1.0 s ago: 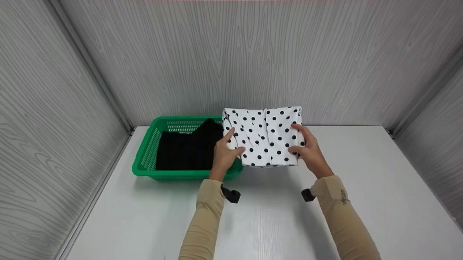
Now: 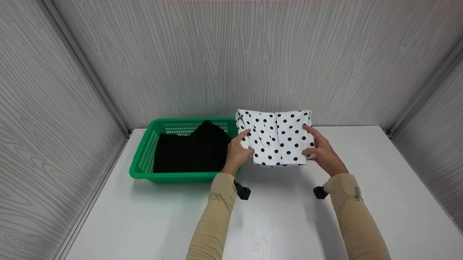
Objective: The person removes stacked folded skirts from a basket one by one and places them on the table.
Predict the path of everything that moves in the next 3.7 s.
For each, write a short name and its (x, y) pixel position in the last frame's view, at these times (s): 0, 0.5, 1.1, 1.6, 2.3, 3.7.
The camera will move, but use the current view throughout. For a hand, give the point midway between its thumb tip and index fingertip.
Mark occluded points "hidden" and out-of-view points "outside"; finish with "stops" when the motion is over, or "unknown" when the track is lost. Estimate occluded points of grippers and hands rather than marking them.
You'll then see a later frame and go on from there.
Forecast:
white polka-dot skirt: (276, 138) (278, 140) (277, 147) stops
left hand: (247, 137) (252, 138) (253, 147) (255, 152) (241, 142) (199, 144)
right hand: (299, 136) (298, 139) (294, 144) (298, 140) (292, 135) (246, 131)

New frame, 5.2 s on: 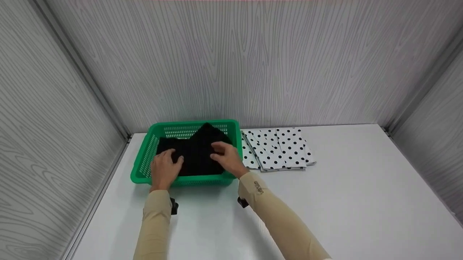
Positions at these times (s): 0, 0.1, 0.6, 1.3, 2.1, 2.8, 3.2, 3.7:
left hand: (176, 150) (173, 151) (170, 152) (167, 156) (169, 161) (166, 151) (170, 153) (168, 146)
right hand: (209, 146) (209, 148) (209, 149) (214, 154) (218, 153) (212, 149) (209, 152) (215, 141)

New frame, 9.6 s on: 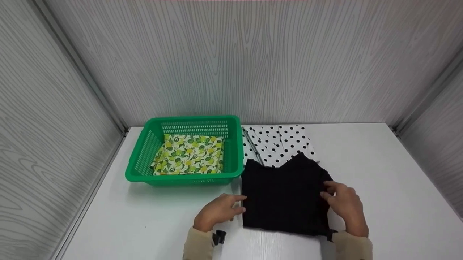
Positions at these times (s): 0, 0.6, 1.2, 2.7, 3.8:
left hand: (243, 199) (205, 160) (181, 150) (167, 149) (176, 155)

